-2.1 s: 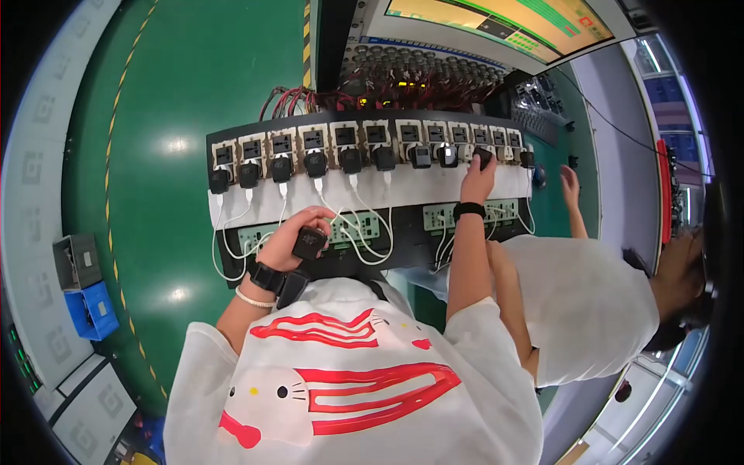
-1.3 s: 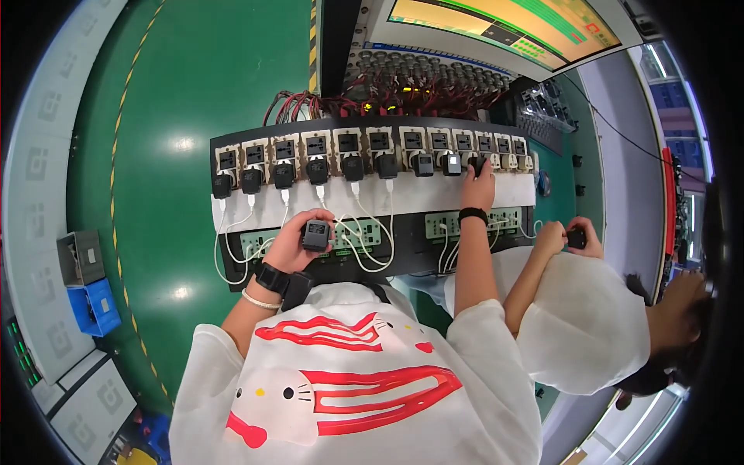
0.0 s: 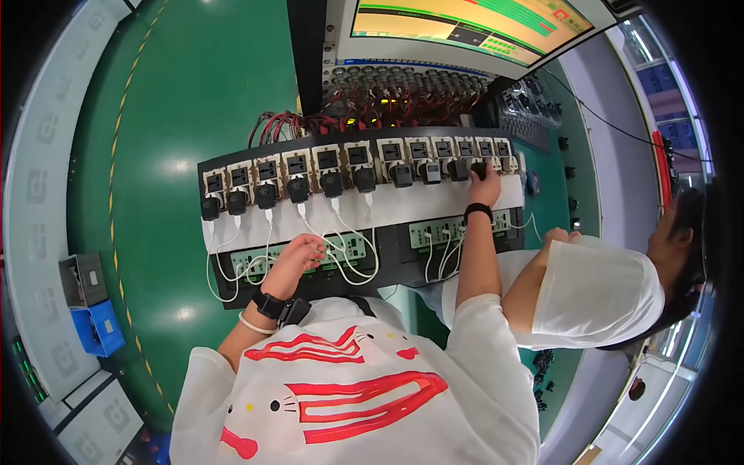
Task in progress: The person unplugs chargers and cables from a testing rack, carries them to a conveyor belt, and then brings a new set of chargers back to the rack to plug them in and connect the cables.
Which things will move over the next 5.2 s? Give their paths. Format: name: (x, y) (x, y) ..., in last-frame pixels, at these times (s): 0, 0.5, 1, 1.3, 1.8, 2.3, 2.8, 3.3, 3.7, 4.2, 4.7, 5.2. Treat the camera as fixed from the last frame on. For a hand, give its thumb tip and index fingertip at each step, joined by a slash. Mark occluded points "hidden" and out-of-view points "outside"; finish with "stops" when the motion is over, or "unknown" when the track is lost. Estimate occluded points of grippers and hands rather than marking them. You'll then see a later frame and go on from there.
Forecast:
white USB cable: (428, 259) (432, 247) (454, 276) (411, 257) (417, 251) (383, 246) (386, 252) stops
white USB cable: (444, 258) (444, 258) (444, 258) (444, 258) (444, 258) (444, 258) (445, 255) (501, 249) (417, 227) (434, 190) (421, 231) (421, 231)
left hand: (313, 246)/(320, 244) (311, 247)/(319, 246) (351, 184)/(362, 185) (405, 176)/(403, 159) (396, 178)/(394, 163) (396, 176)/(395, 163) (395, 174)/(392, 161) (429, 176)/(424, 161) (426, 175)/(422, 161) (426, 178)/(425, 165) (429, 175)/(425, 166) (433, 175)/(430, 161)
right hand: (474, 173)/(488, 161) (430, 244)/(440, 239) (457, 261)/(459, 256) (421, 201)/(411, 209) (396, 195)/(390, 203) (395, 189)/(391, 197) (422, 274)/(427, 258) (473, 243)/(467, 238) (422, 192)/(412, 200) (422, 188)/(414, 200) (428, 239)/(430, 237) (426, 260)/(429, 250)

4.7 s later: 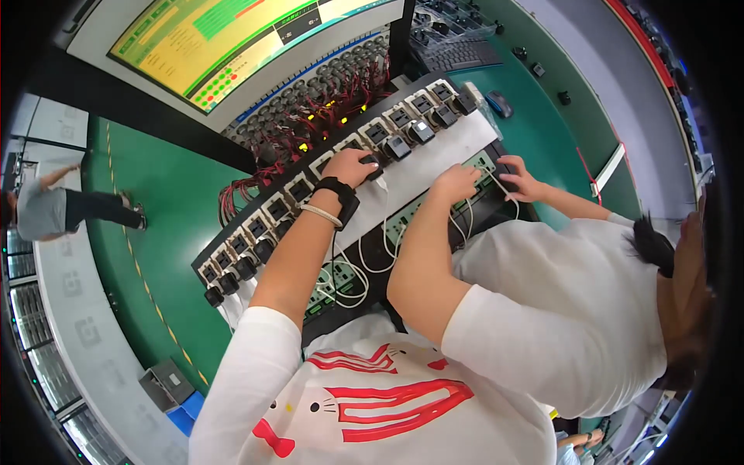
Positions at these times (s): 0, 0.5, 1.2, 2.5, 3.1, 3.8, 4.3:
white USB cable: hidden (444, 227) (387, 262) (412, 217) (409, 223) (421, 212) (421, 212)
left hand: (375, 167)/(371, 159) (381, 164)/(375, 151) (376, 167)/(370, 156) (396, 153)/(392, 142) (395, 154)/(390, 143) (282, 242)/(281, 233) (291, 307)/(289, 297)
right hand: (413, 226)/(416, 221) (423, 246)/(422, 234) (395, 257)/(397, 250) (405, 168)/(402, 182) (406, 170)/(403, 185) (354, 191)/(358, 174) (314, 214)/(320, 186)

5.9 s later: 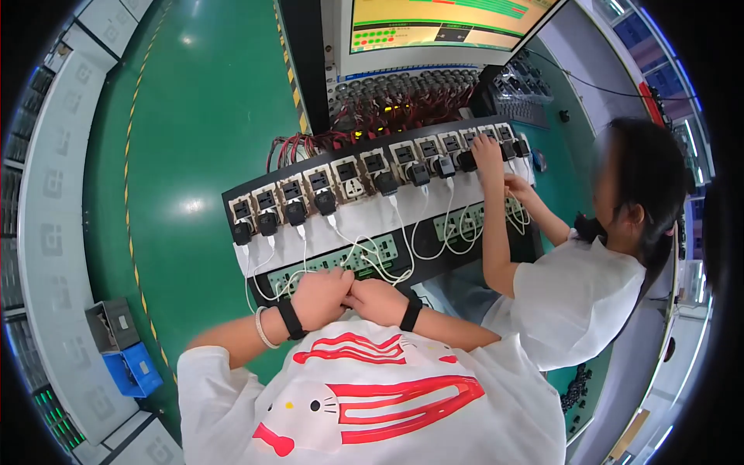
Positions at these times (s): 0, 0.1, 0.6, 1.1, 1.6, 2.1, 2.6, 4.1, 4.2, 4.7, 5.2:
black charger: (350, 291) hidden hidden hidden (371, 200) (371, 200) (371, 200) (371, 200) (371, 200) (371, 200) hidden
black charger: (325, 202) (325, 202) (325, 202) (325, 202) (325, 202) (318, 264) hidden (351, 232) (352, 234) (352, 234) hidden
black charger: (295, 213) (295, 213) (295, 213) (295, 213) (295, 213) (295, 213) (295, 213) (297, 220) (296, 233) (291, 308) hidden
white USB cable: (378, 267) (377, 268) (384, 284) (386, 265) (381, 263) (375, 261) (375, 261) hidden hidden hidden hidden
white USB cable: (352, 241) (352, 241) (352, 241) (352, 241) (337, 220) (356, 257) (366, 263) (350, 296) stops
white USB cable: (305, 250) (305, 250) (305, 250) (305, 250) (305, 250) (305, 250) (305, 250) (305, 250) (295, 301) (312, 285) (314, 287)
left hand: (344, 303)/(341, 289) (340, 305)/(337, 290) (326, 320)/(326, 303) (295, 220)/(304, 194) (309, 193)/(312, 182) (311, 278)/(325, 242) (328, 299)/(327, 289) (298, 224)/(306, 219) (306, 253)/(315, 244) (289, 303)/(287, 290) (260, 250)/(260, 231)
right hand: (344, 303)/(350, 299) (339, 302)/(342, 297) (330, 321)/(330, 317) (393, 277)/(393, 280) (337, 225)/(344, 202) (316, 276)/(317, 262) (328, 298)/(332, 298) (352, 261)/(354, 236) (330, 263)/(330, 250) (296, 299)/(302, 300) (359, 264)/(360, 268)

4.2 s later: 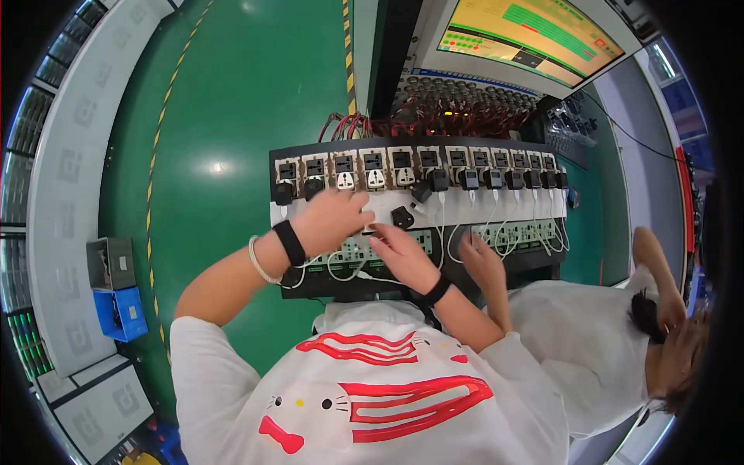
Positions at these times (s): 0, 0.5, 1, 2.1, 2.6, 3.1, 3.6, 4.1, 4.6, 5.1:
black charger: (347, 203) (328, 277) hidden (380, 197) stops
black charger: (282, 193) (282, 193) hidden (278, 269) (290, 314) (277, 308) (276, 309) (270, 306) (220, 255) (281, 282)
white USB cable: (335, 270) (356, 258) (356, 260) (356, 260) (356, 260) (356, 260) (356, 260) (356, 260) (356, 260) hidden
white USB cable: (294, 281) (294, 281) (294, 281) (287, 273) (292, 290) (293, 285) (296, 286) (294, 285) (298, 283) (320, 296)
left hand: (349, 227)/(361, 220) (321, 273)/(323, 259) (302, 213)/(308, 193) (290, 271)/(271, 263) (292, 317)/(285, 308) (277, 316)/(272, 304) (276, 308)/(268, 301) (272, 307)/(262, 299) (223, 250)/(211, 246) (296, 280)/(286, 279)
right hand: (372, 242)/(373, 229) (329, 270)/(334, 274) (394, 252)/(393, 257) (297, 277)/(300, 285) (294, 314)/(302, 316) (283, 309)/(292, 317) (280, 309)/(291, 310) (276, 307)/(285, 310) (300, 291)/(306, 302) (356, 241)/(374, 219)

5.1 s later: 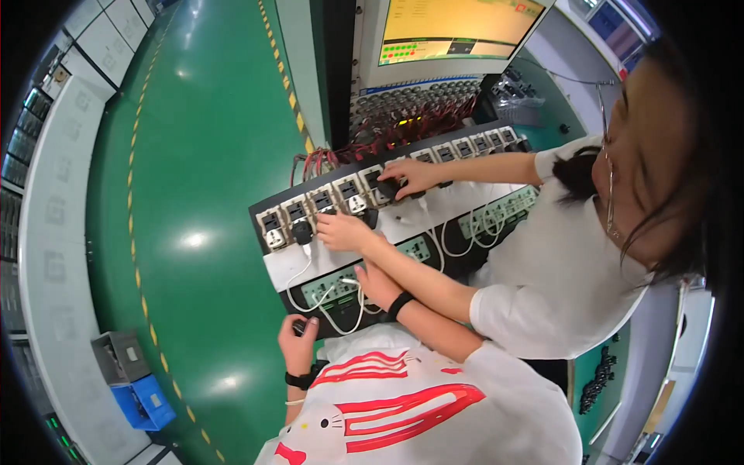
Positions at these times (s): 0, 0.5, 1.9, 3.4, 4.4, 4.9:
black charger: (300, 328) (322, 289) (516, 350) (574, 186) (577, 171) (577, 171)
left hand: (313, 321)/(303, 323) (334, 295)/(327, 283) (524, 337)/(518, 346) (573, 178)/(570, 187) (596, 280)/(599, 271) (606, 260)/(602, 270)
right hand: (358, 268)/(368, 243) (364, 265)/(369, 254) (432, 431)/(428, 433) (569, 348)/(577, 352) (574, 341)/(579, 347) (574, 342)/(578, 348)

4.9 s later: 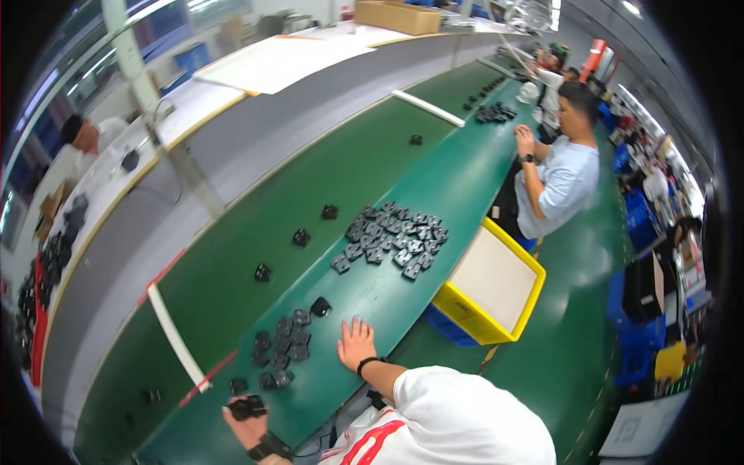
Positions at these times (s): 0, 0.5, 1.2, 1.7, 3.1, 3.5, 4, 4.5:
black charger: (241, 409) outside outside outside outside hidden outside outside
black charger: (255, 406) outside outside outside outside outside outside outside
left hand: (220, 408)/(234, 400) outside outside outside outside unknown
right hand: (341, 342)/(346, 322) (344, 345)/(340, 321) outside outside outside outside outside outside

